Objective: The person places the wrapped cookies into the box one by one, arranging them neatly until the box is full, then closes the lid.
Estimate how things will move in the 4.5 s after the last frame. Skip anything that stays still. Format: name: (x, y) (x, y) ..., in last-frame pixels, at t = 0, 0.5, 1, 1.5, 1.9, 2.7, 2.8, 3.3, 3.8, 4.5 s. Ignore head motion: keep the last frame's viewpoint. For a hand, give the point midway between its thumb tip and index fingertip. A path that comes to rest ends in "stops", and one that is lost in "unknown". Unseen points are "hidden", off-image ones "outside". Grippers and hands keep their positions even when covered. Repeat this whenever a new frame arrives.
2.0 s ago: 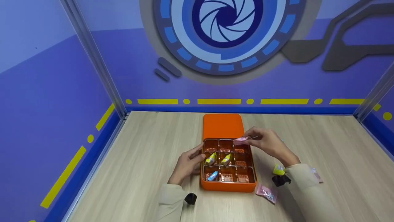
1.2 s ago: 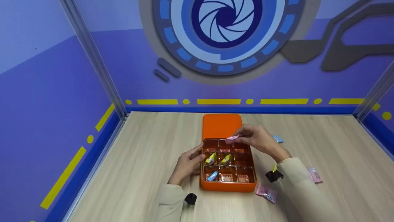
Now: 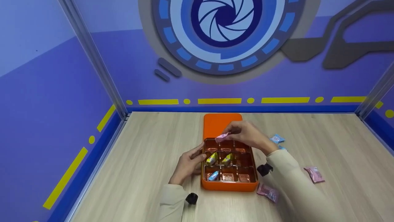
pink wrapped cookie: (222, 138) (218, 139) (215, 141) (213, 143) (212, 144) stops
right hand: (226, 138) (221, 139) (219, 142) (217, 143) (215, 145) (213, 145) (213, 145) (214, 145) (213, 145) (215, 142)

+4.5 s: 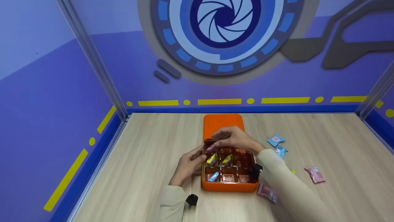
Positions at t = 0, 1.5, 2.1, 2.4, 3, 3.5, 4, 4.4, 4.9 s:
right hand: (215, 143) (231, 142) (238, 146) (242, 146) (247, 147) (252, 144) (259, 140) (263, 140) (269, 139)

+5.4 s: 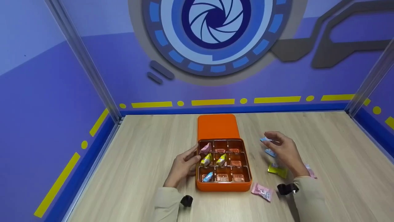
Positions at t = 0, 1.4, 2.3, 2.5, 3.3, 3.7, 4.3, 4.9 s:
blue wrapped cookie: (270, 152) (270, 151) (272, 148) (274, 145) (276, 144) (275, 144) (275, 142) (273, 141)
right hand: (266, 140) (271, 149) (272, 149) (274, 146) stops

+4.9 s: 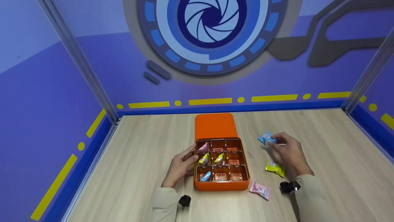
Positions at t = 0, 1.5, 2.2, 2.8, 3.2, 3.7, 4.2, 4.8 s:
blue wrapped cookie: (270, 140) (262, 140) (252, 142) (246, 145) (242, 148) (236, 152) (230, 157) (224, 163)
right hand: (272, 143) (265, 143) (255, 144) (249, 148) (244, 151) (238, 155) (233, 160) (227, 165)

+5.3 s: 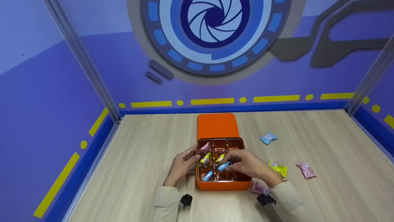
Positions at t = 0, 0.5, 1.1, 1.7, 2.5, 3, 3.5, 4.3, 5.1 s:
blue wrapped cookie: (223, 166) (222, 170) (220, 174) stops
right hand: (226, 168) (224, 171) (222, 175) (222, 176) (222, 175) (224, 169) (229, 160) (241, 146) (253, 138)

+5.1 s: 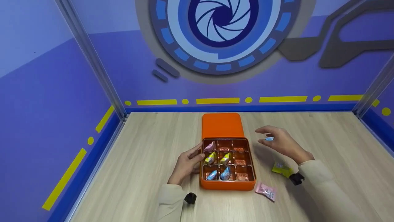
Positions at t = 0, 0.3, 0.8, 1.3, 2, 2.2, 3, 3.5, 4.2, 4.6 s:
right hand: (258, 139) (260, 139) (265, 139) (270, 141) stops

